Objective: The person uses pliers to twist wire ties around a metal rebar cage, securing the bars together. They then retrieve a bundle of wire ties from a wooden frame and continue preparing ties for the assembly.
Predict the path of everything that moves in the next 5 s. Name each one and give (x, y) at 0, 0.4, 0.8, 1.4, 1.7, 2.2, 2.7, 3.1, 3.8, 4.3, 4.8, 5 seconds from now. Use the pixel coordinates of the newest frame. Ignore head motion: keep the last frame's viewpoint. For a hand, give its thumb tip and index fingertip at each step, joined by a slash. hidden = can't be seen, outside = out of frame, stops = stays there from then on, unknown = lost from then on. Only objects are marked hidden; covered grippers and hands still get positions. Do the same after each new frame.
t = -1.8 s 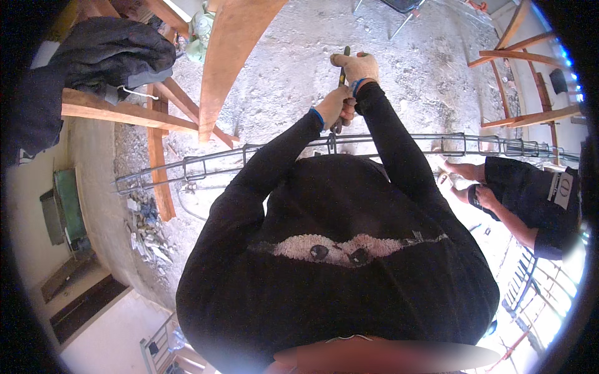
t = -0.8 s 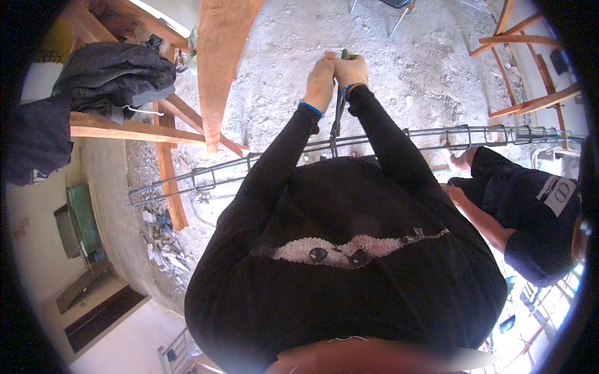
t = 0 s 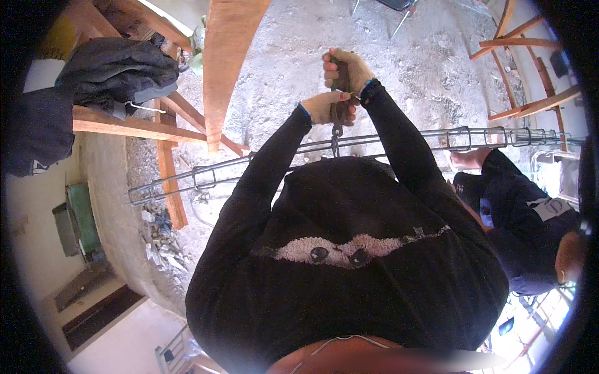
green-handled pliers: (340, 97) (337, 95) (343, 97) (342, 96) (342, 95) (345, 97) (340, 76) (313, 84) (290, 96) (283, 114) (281, 128) (273, 132)
left hand: (349, 91)/(355, 102) (354, 100)/(352, 107) (350, 110)/(346, 112) (343, 87)/(356, 107) (351, 103)/(349, 114) (347, 92)/(359, 104) (325, 79)/(339, 82) (292, 79)/(310, 79) (288, 96)/(302, 98) (281, 113)/(291, 105) (284, 130)/(295, 120) (271, 132)/(282, 125)
right hand: (333, 50)/(330, 59) (322, 53)/(346, 54) (332, 58)/(341, 61) (346, 51)/(332, 54) (331, 58)/(350, 63) (342, 66)/(328, 57) (347, 64)/(332, 38) (342, 54)/(329, 56) (322, 110)/(318, 96) (332, 112)/(333, 105) (318, 144)/(323, 136) (321, 158)/(324, 151)

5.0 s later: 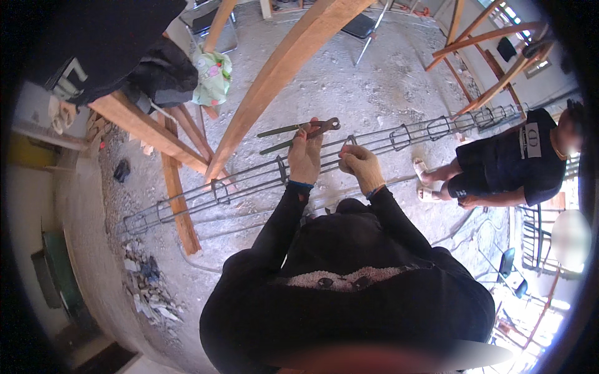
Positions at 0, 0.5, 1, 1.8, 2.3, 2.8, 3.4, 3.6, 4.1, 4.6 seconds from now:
green-handled pliers: (301, 133) (317, 172) (313, 213) (246, 190) (184, 215) (176, 223) (200, 253) (192, 253) (191, 276) (240, 278)
left hand: (300, 132)/(309, 126) (339, 176)/(339, 164) (304, 241)/(298, 233) (189, 215)/(172, 220) (180, 225)/(173, 223) (187, 222)/(172, 222) (218, 258)/(203, 244) (201, 261)/(201, 256) (172, 266)/(173, 271) (233, 285)/(235, 288)
right hand: (344, 153)/(343, 149) (362, 167)/(348, 164) (341, 183)/(334, 187) (263, 170)/(267, 170) (188, 211)/(196, 206) (178, 222)/(185, 215) (207, 246)/(210, 239) (213, 259)/(213, 249) (218, 274)/(214, 264) (259, 282)/(253, 273)

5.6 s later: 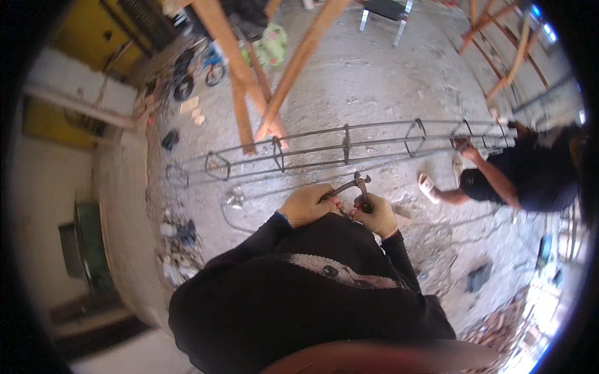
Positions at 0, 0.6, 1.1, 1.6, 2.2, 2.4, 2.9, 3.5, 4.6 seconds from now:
green-handled pliers: (350, 191) (269, 194) (247, 135) (247, 138) (246, 143) (246, 143) hidden hidden hidden
left hand: (335, 205)/(330, 202) (265, 198)/(268, 197) (239, 142)/(239, 141) (237, 145)/(232, 142) (345, 239)/(354, 235) (363, 247)/(368, 243) (390, 252)/(388, 253) (417, 275)/(415, 275) (499, 259)/(497, 257)
right hand: (354, 211)/(356, 206) (292, 199)/(292, 195) (290, 155)/(294, 154) (367, 288)/(361, 294) (360, 256)/(359, 257) (364, 240)/(359, 242) (391, 264)/(387, 256) (408, 305)/(410, 302) (495, 260)/(498, 257)

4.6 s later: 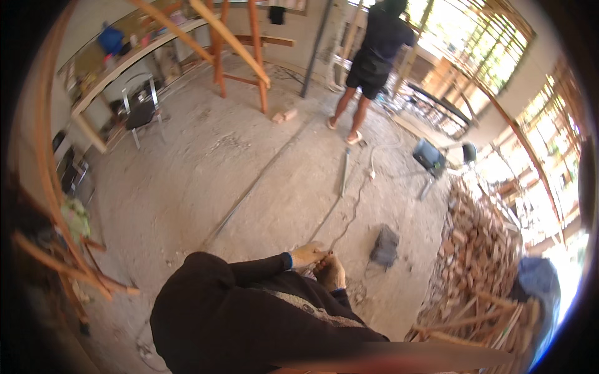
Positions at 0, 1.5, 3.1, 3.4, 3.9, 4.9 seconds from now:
left hand: (324, 256)/(325, 254) (248, 145)/(256, 152) (216, 113)/(216, 119) (211, 121)/(217, 126) (206, 119)/(215, 124) (205, 161)/(200, 165)
right hand: (315, 264)/(316, 258) (246, 133)/(244, 132) (214, 110)/(216, 113) (209, 105)/(209, 109) (212, 109)/(211, 113) (204, 63)/(202, 69)

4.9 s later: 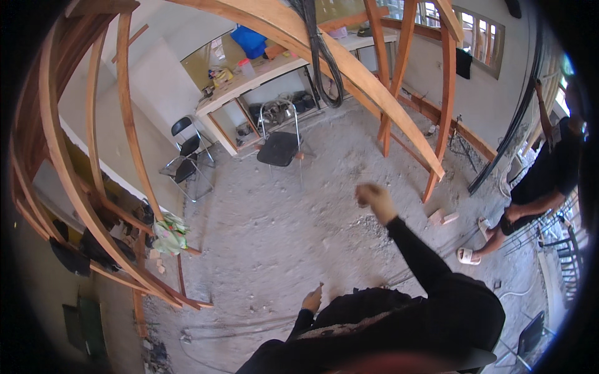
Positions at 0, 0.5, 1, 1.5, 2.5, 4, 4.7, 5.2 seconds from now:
left hand: (323, 292)/(318, 286) (319, 315)/(311, 304) (317, 315)/(309, 305) (315, 315)/(307, 304) (319, 317)/(312, 307) (322, 327)/(316, 314) (322, 323)/(323, 320) (315, 318)/(320, 323)
right hand: (360, 189)/(357, 191) (339, 102)/(333, 94) (339, 100)/(331, 97) (340, 98)/(331, 97) (336, 104)/(341, 112) (345, 110)/(341, 103) stops

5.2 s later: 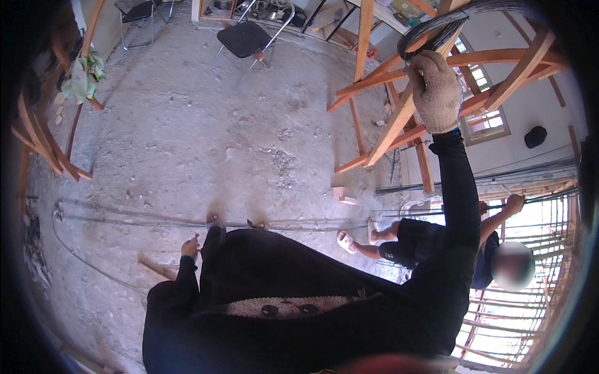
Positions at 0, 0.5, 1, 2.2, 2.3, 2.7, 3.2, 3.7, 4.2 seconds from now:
left hand: (195, 233)/(197, 240) (196, 231)/(198, 238) (197, 244)/(196, 239) (194, 236)/(203, 225) (216, 217)/(213, 218) (224, 222)/(227, 241) (168, 258)/(175, 274) (108, 284)/(115, 297) (90, 328)/(93, 327)
right hand: (410, 71)/(415, 63) (417, 76)/(423, 70) (406, 69)/(412, 58) (272, 236)/(274, 236) (254, 234)/(254, 232) (236, 273)/(237, 268) (207, 314)/(207, 310) (148, 312)/(152, 306) (95, 289)/(98, 282)

